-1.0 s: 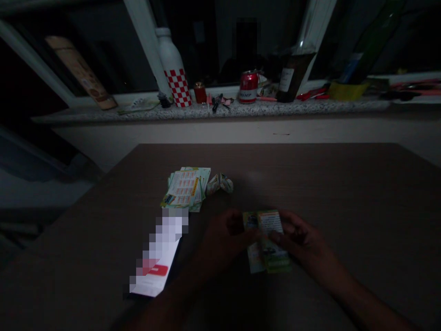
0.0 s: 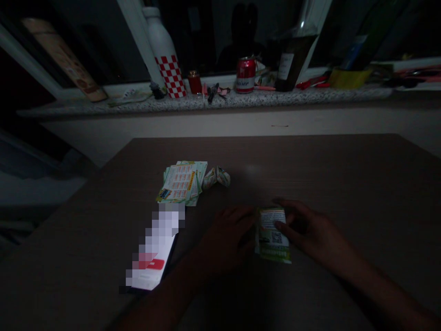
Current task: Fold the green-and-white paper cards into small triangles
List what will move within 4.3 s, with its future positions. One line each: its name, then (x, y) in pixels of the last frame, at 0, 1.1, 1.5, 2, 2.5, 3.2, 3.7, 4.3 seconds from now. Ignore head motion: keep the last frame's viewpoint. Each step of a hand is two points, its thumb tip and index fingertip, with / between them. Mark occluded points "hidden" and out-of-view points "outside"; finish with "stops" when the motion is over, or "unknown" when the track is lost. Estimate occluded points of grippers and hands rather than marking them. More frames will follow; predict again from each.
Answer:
right hand: (279, 223)/(276, 205) (279, 223)/(270, 210) stops

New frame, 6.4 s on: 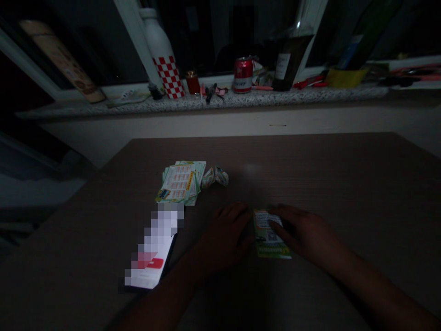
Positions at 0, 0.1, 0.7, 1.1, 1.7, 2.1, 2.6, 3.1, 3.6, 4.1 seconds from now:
left hand: (253, 239)/(256, 215) (252, 239)/(256, 214) (263, 243)/(256, 214) (253, 218)/(255, 224) stops
right hand: (274, 223)/(266, 214) (274, 223)/(266, 214) (271, 224)/(270, 200) (271, 226)/(272, 201) stops

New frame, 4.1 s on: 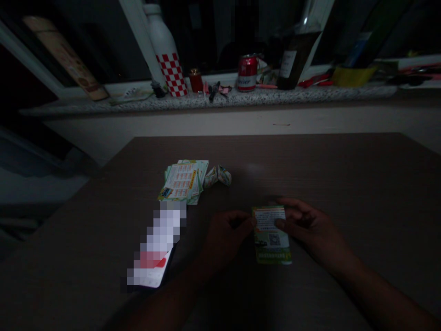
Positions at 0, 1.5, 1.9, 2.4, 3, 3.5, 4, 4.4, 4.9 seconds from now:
green-and-white paper card: (271, 234) (259, 232) (260, 235) (260, 236) (261, 216) (271, 209) (266, 218) (260, 217) (266, 228)
left hand: (257, 219)/(259, 224) (247, 217)/(248, 222) (248, 218)/(247, 223) (249, 217)/(247, 222) (246, 212)/(248, 215) (257, 230)/(265, 223) (262, 227)/(257, 218) (256, 225)/(250, 210) (267, 233)/(265, 236)
right hand: (277, 219)/(277, 204) (279, 219)/(279, 205) (273, 229)/(267, 222) (280, 249)/(269, 213) (283, 216)/(276, 209) (282, 216)/(283, 204) (284, 219)/(282, 217) (285, 226)/(282, 223) (277, 238)/(272, 237)

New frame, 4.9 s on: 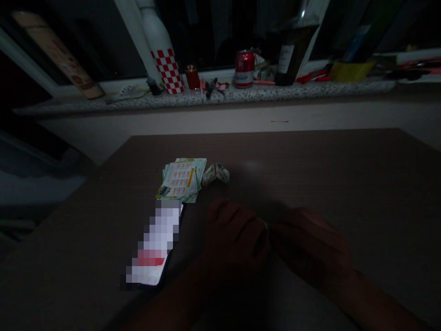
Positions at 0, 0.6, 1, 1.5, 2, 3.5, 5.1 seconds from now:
green-and-white paper card: (263, 224) (255, 219) (263, 222) (271, 229) (271, 223) (270, 215) (261, 220)
left hand: (264, 230)/(263, 232) (239, 208)/(236, 215) (252, 221)/(254, 222) (267, 236)/(264, 244) (259, 234)/(259, 244) (252, 215)/(241, 226) unknown
right hand: (274, 235)/(269, 233) (276, 237)/(274, 236) (281, 232)/(275, 229) (279, 234)/(282, 236) (291, 218)/(293, 221) (289, 206)/(287, 211) (278, 222)/(277, 218)

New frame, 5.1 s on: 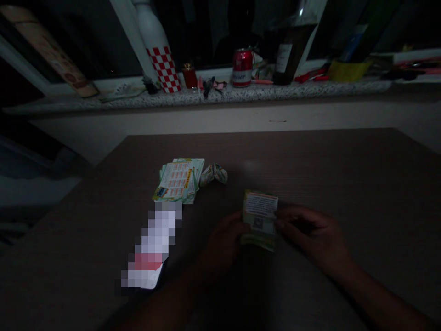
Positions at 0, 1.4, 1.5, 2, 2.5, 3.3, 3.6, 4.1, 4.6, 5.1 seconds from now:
green-and-white paper card: (260, 221) (267, 246) (266, 248) (266, 240) (267, 241) (266, 240) (267, 235) (266, 236) stops
right hand: (277, 223)/(275, 219) (270, 246)/(274, 241) (272, 246)/(274, 235) (273, 233)/(269, 226) (274, 232)/(271, 227) (276, 233)/(271, 228) (276, 233)/(271, 229) (277, 237)/(273, 237) (279, 234)/(275, 232) (278, 232)/(275, 232)

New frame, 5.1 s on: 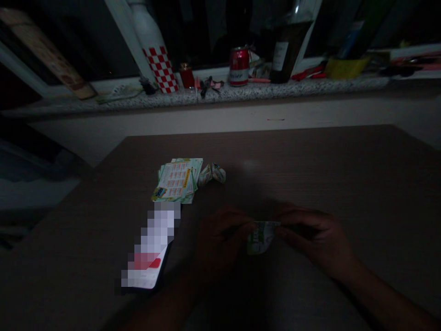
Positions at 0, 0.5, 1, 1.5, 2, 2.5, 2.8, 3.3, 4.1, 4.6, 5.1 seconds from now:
green-and-white paper card: (261, 236) (261, 236) (260, 234) (260, 232) (258, 230) (257, 225) (257, 221) (260, 217) (265, 230) stops
left hand: (253, 226)/(257, 229) (254, 225)/(257, 229) (252, 224)/(255, 227) (250, 222)/(253, 226) (247, 219)/(251, 222) (245, 218)/(250, 220) (244, 216)/(248, 219) (242, 218)/(242, 217) (258, 237)/(263, 241) (264, 246)/(264, 251) (258, 239)/(257, 241)
right hand: (275, 230)/(273, 230) (275, 230)/(274, 232) (274, 230)/(272, 233) (273, 232)/(269, 234) (271, 231)/(267, 232) (271, 232)/(268, 235) (271, 233)/(266, 234) (280, 223)/(277, 223) (275, 240)/(271, 241) (270, 247)/(273, 251) (281, 236)/(283, 241)

